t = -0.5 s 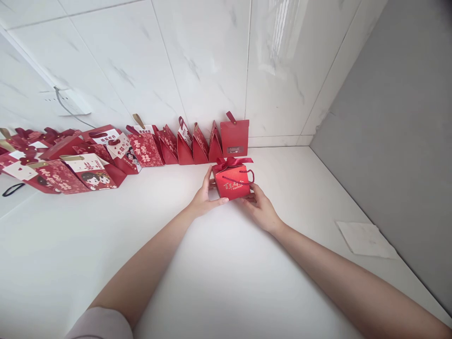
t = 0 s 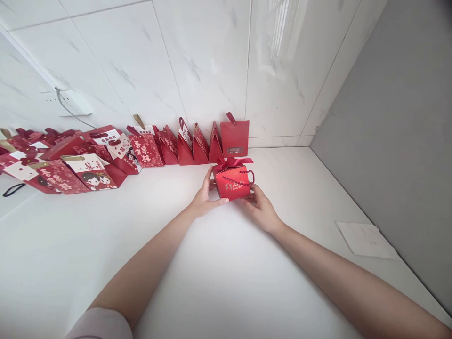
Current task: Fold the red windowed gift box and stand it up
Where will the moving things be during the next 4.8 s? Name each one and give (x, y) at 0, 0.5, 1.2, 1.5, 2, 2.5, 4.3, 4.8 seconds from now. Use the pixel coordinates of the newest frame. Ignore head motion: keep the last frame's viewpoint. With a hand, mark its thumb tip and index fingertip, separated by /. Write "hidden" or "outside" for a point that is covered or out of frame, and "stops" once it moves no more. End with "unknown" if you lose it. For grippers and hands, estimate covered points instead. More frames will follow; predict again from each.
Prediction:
red gift box with ribbon bow: (232, 180) (229, 180) (234, 180) (234, 181) (232, 183) (231, 187) (232, 190) (238, 199)
left hand: (227, 201)/(212, 167) (215, 184)/(220, 171) (212, 183)/(218, 173) (212, 181)/(217, 170) (213, 186)/(223, 177) (226, 199)/(225, 177) (229, 207)/(230, 191) (229, 203)/(222, 180)
right hand: (241, 198)/(243, 185) (242, 199)/(240, 180) (256, 186)/(240, 189) (253, 187)/(244, 189) (249, 190)/(241, 191) (250, 188)/(243, 180) (253, 186)/(249, 184) (254, 185)/(243, 180)

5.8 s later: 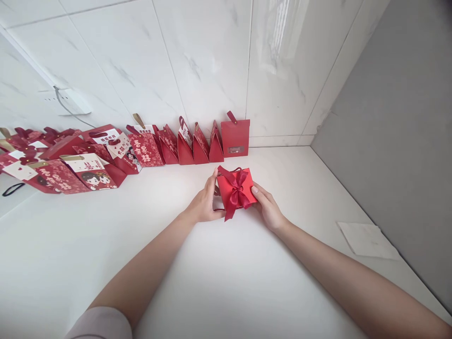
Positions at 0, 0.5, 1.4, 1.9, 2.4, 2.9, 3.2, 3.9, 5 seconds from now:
red gift box with ribbon bow: (236, 190) (237, 190) (231, 186) (231, 184) (226, 178) (228, 181) (232, 182) (230, 182) (237, 179)
left hand: (229, 212)/(215, 169) (229, 210)/(221, 175) (231, 206)/(217, 178) (231, 206)/(217, 176) (214, 180)/(216, 179) (211, 179)/(219, 176) (214, 181)/(219, 175) (214, 183)/(222, 177) (225, 190)/(221, 188)
right hand: (253, 186)/(243, 177) (254, 185)/(244, 176) (248, 196)/(251, 173) (252, 190)/(250, 174) (240, 202)/(248, 175) (246, 193)/(242, 179) (255, 183)/(247, 183) (247, 192)/(243, 176) (253, 185)/(253, 176)

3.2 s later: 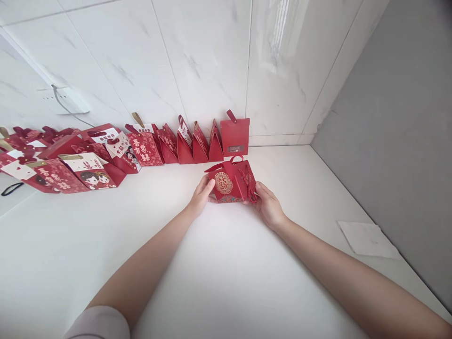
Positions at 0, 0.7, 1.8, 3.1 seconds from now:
red gift box with ribbon bow: (231, 182) (229, 182) (237, 179) (215, 189)
left hand: (213, 180)/(218, 174) (214, 183)/(221, 177) (224, 189)/(221, 188) (190, 175)/(187, 168)
right hand: (255, 183)/(246, 182) (247, 192)/(242, 175) (253, 185)/(253, 176) (248, 190)/(245, 181)

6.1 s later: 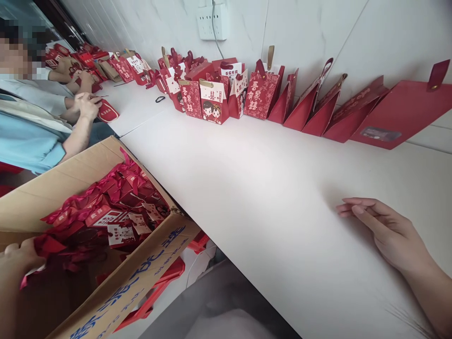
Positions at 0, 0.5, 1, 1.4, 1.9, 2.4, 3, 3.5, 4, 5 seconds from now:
red windowed gift box: (399, 115) (399, 115) (399, 115) (399, 115) (399, 115) (408, 109) (404, 114) (413, 118) (400, 153) (408, 154)
right hand: (353, 207)/(344, 203) (350, 205)/(342, 202) (346, 198)/(336, 198) (330, 205)/(318, 199) (352, 154)/(367, 141) (400, 122)/(420, 117) outside/(409, 131) (413, 126)/(409, 127) (411, 165)/(388, 158) (428, 168)/(406, 154)

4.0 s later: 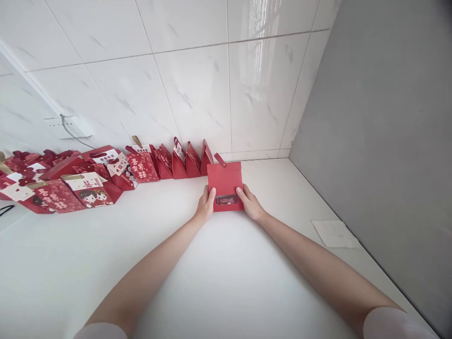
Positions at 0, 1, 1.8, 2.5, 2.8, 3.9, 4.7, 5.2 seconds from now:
red windowed gift box: (226, 186) (224, 188) (221, 184) (215, 183) (224, 191) (218, 205) stops
left hand: (213, 188)/(217, 184) (209, 193)/(216, 185) (207, 186)/(217, 182) (205, 185)/(212, 180) (216, 194)/(215, 185) (217, 183)/(214, 184) (215, 193)/(214, 193) (213, 192)/(210, 199)
right hand: (237, 188)/(233, 186) (238, 189)/(233, 183) (233, 191)/(231, 178) (226, 211)/(227, 179) (231, 196)/(238, 172) (225, 209)/(223, 192) stops

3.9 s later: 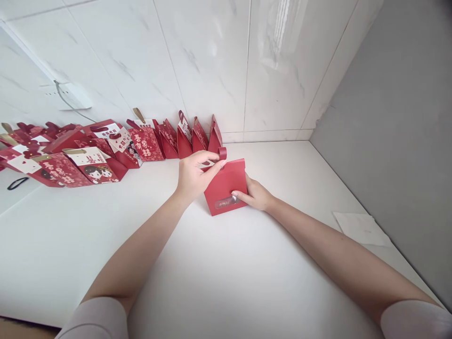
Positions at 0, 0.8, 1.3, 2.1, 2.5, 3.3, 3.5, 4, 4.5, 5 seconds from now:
red windowed gift box: (227, 187) (225, 188) (225, 189) (219, 195) (206, 203) (210, 205) (210, 205) (209, 204) (212, 204) (208, 202)
left hand: (226, 162)/(222, 163) (224, 174)/(222, 173) (221, 172)/(217, 180) (207, 173)/(200, 183) (216, 199)/(220, 182) (207, 188)/(189, 197) (206, 187)/(185, 196) (206, 183)/(193, 193) (206, 190)/(201, 190) (206, 183)/(191, 192)
right hand: (232, 192)/(231, 174) (231, 195)/(230, 176) (232, 195)/(230, 177) (218, 225)/(213, 192) (216, 228)/(201, 218) (220, 215)/(208, 205) (220, 215)/(207, 204) (221, 213)/(205, 201) (227, 204)/(233, 177) (221, 204)/(220, 182)

